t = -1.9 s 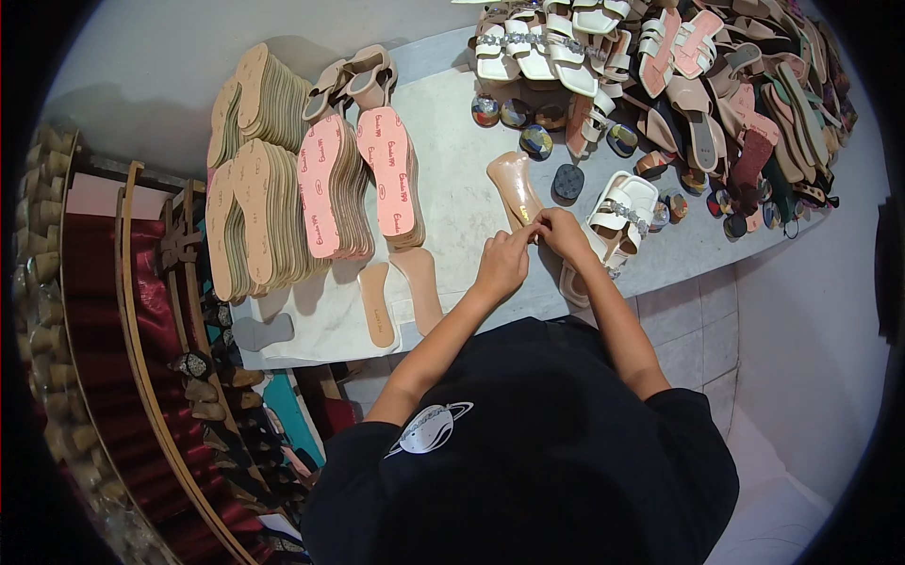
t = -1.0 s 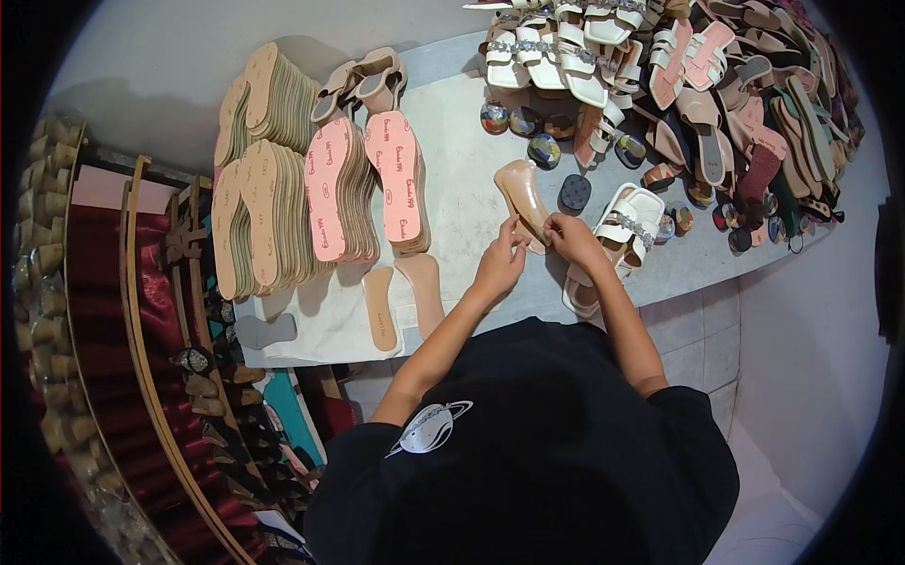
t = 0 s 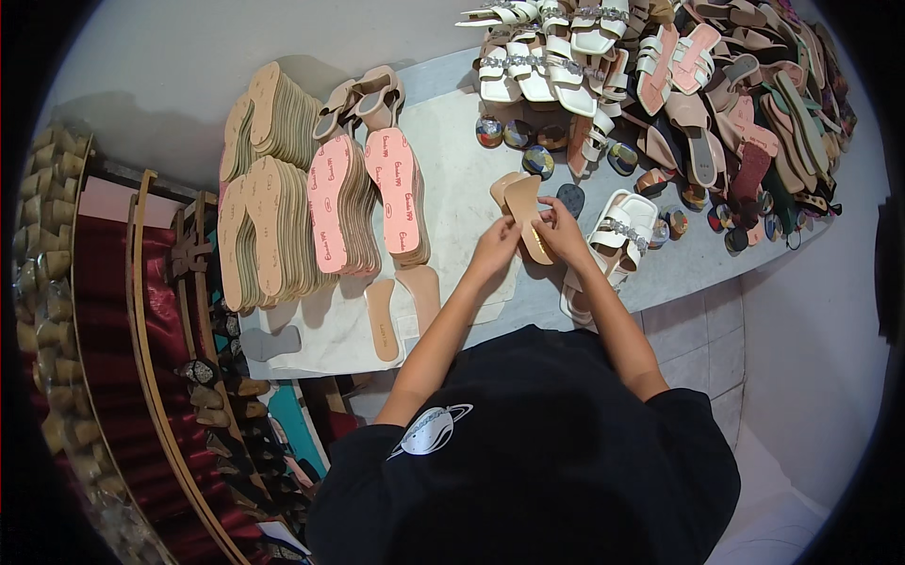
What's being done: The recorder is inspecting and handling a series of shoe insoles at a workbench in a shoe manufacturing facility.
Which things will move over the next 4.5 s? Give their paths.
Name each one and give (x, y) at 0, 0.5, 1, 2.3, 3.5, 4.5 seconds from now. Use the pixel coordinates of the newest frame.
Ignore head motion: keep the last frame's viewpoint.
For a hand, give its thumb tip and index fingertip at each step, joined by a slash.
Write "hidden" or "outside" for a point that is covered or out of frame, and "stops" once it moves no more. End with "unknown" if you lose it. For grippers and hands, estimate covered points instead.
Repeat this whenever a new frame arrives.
tan glossy insole with gold logo: (527, 216) (528, 215) (524, 235) (379, 319) stops
left hand: (522, 224)/(524, 226) (495, 197)/(509, 199) (514, 240)/(513, 223) (406, 363)/(372, 339) (405, 364)/(383, 343) (405, 363)/(394, 349)
right hand: (532, 223)/(537, 202) (536, 222)/(537, 194) (532, 241)/(531, 217) (393, 312)/(386, 307) stops

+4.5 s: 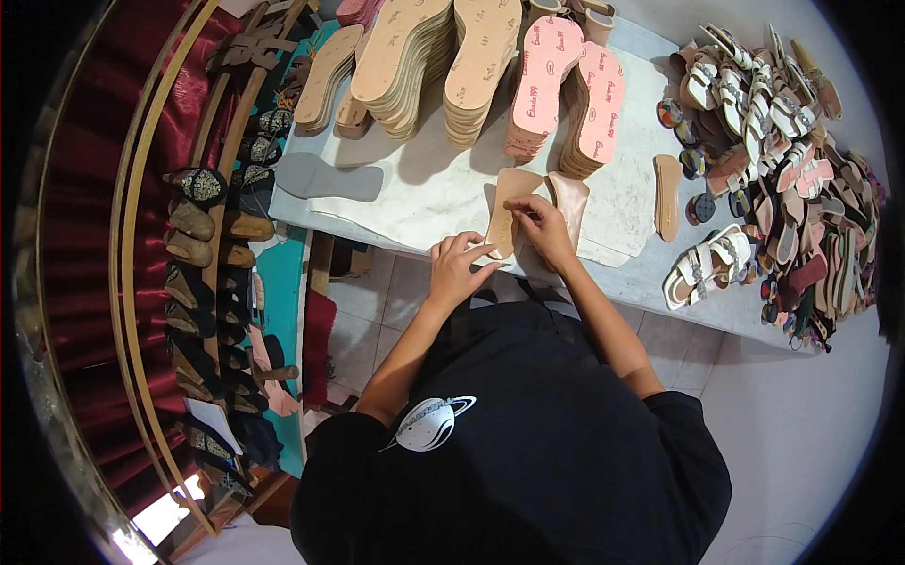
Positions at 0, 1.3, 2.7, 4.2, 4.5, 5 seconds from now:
tan glossy insole with gold logo: (666, 198) (666, 198) (673, 198) (681, 191) (679, 195) (641, 217)
left hand: (496, 270)/(493, 249) (497, 268)/(491, 249) (643, 250)/(655, 230) (663, 206)/(654, 184) (659, 199)/(659, 174) (623, 228)/(629, 198)
right hand: (519, 213)/(512, 205) (517, 217)/(529, 180) (652, 241)/(666, 225) (678, 231)/(680, 224) (669, 239)/(675, 225) (641, 233)/(648, 213)

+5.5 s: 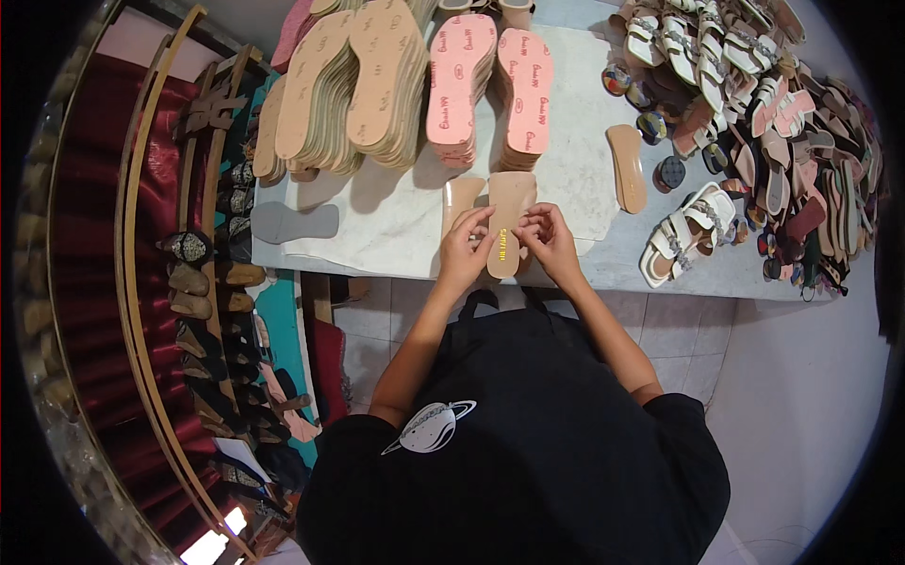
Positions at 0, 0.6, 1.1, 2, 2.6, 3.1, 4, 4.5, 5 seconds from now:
tan glossy insole with gold logo: (506, 223) (458, 221) stops
left hand: (495, 237)/(493, 208) (451, 234)/(451, 207) (450, 235)/(452, 207) (451, 234)/(452, 208) (573, 221)/(579, 196) (607, 214)/(622, 187) (611, 214)/(617, 181) (617, 213)/(620, 178) (628, 182)/(612, 161)
right hand: (520, 231)/(525, 211) (470, 234)/(468, 212) (471, 234)/(468, 211) (477, 240)/(477, 214) (591, 227)/(598, 207) (622, 214)/(633, 192) (622, 211)/(629, 202) (643, 198)/(642, 194) (651, 202)/(651, 196)

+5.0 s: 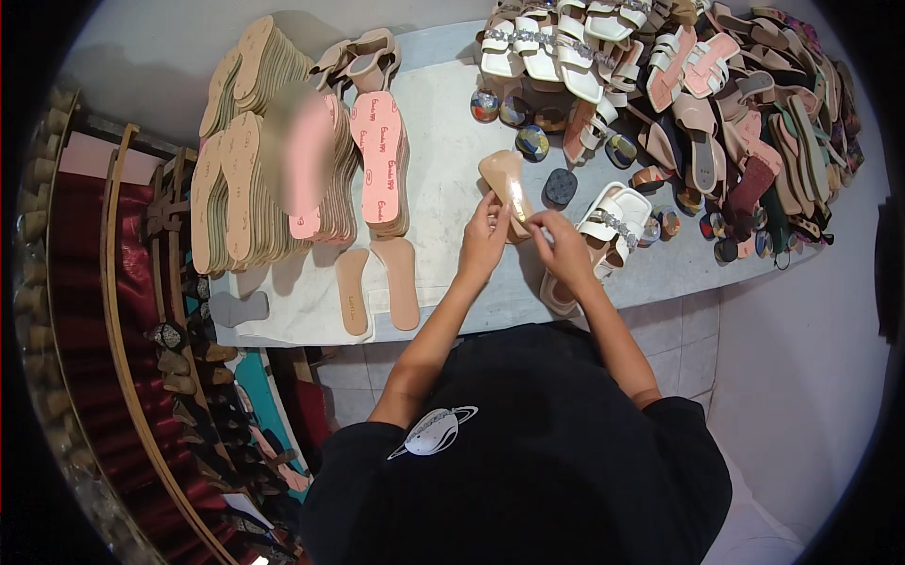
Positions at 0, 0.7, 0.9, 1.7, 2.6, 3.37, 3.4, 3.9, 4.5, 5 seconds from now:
tan glossy insole with gold logo: (509, 191) (452, 252) (420, 268) (359, 285) (361, 287) (362, 288) (362, 288) (362, 288) (360, 289) (352, 284)
left hand: (509, 213)/(493, 193) (447, 264)/(440, 239) (414, 279)/(410, 258) (353, 286)/(353, 284) (356, 288)/(355, 288) (357, 288)/(356, 289) (357, 288)/(355, 289) (358, 288)/(356, 290) (357, 291)/(354, 274) (413, 274)/(413, 258)
right hand: (535, 229)/(535, 222) (477, 254)/(477, 250) (433, 270)/(439, 271) (369, 283)/(384, 284) (372, 284)/(385, 284) (374, 286)/(385, 286) (374, 287)/(385, 286) (373, 287)/(386, 289) (377, 288)/(375, 267) (428, 270)/(434, 260)

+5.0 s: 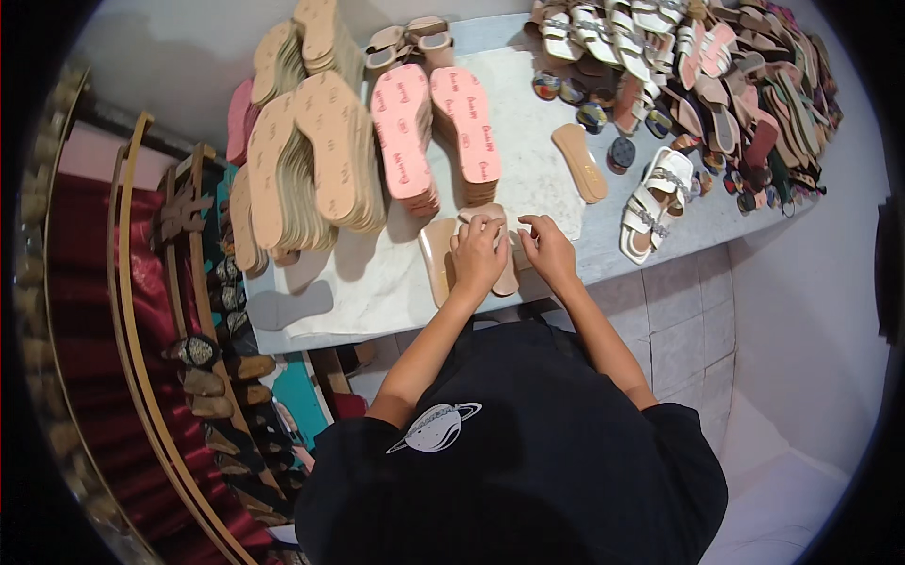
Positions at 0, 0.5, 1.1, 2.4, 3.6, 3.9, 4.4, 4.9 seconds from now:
tan glossy insole with gold logo: (581, 162) (581, 162) (576, 161) (584, 150) (591, 151) (600, 154) (560, 189) (494, 245)
left hand: (504, 239)/(502, 223) (581, 221)/(584, 200) (576, 215)/(578, 197) (579, 212)/(574, 204) (571, 162)/(572, 150) (565, 149)/(570, 155) (550, 195)/(544, 181) (486, 249)/(482, 235)
right hand: (520, 233)/(522, 224) (596, 207)/(598, 198) (584, 204)/(590, 192) (612, 163)/(611, 161) (610, 185)/(611, 176) (619, 193)/(622, 181) (562, 246)/(563, 229) (507, 249)/(512, 245)

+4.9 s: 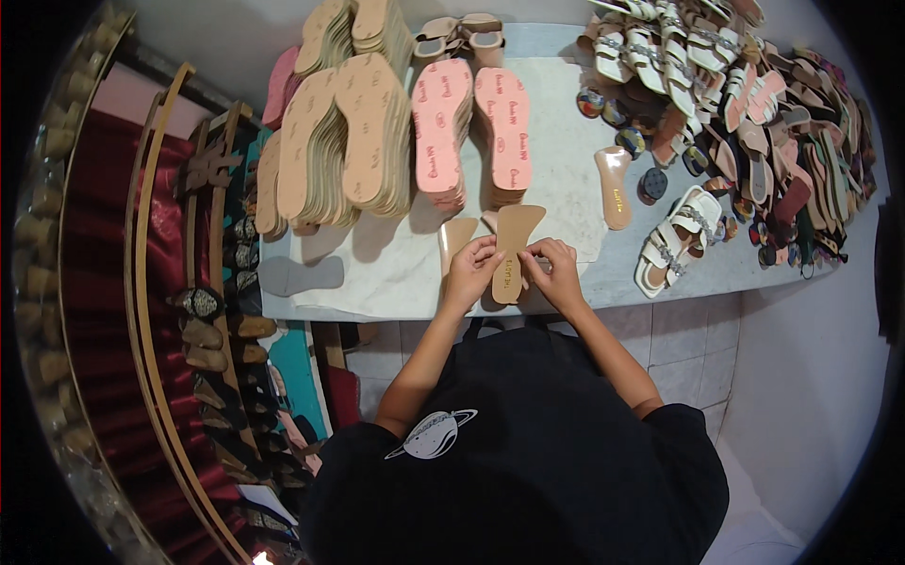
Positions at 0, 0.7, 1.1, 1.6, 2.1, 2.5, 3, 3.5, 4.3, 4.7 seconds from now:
tan glossy insole with gold logo: (511, 253) (456, 258) stops
left hand: (502, 255)/(500, 240) (449, 260)/(444, 258) (449, 261)/(445, 258) (453, 259)/(446, 259) (453, 258)/(447, 259) (453, 258)/(446, 258) (453, 263)/(450, 244) (529, 248)/(529, 233) (600, 236)/(603, 223) (598, 236)/(602, 224)
right hand: (523, 259)/(528, 256) (466, 258)/(475, 255) (468, 260)/(476, 257) (471, 259)/(478, 256) (470, 258)/(478, 255) (470, 257)/(479, 253) (471, 260)/(473, 240) (541, 247)/(546, 230) (614, 226)/(616, 218) (614, 224)/(616, 221)

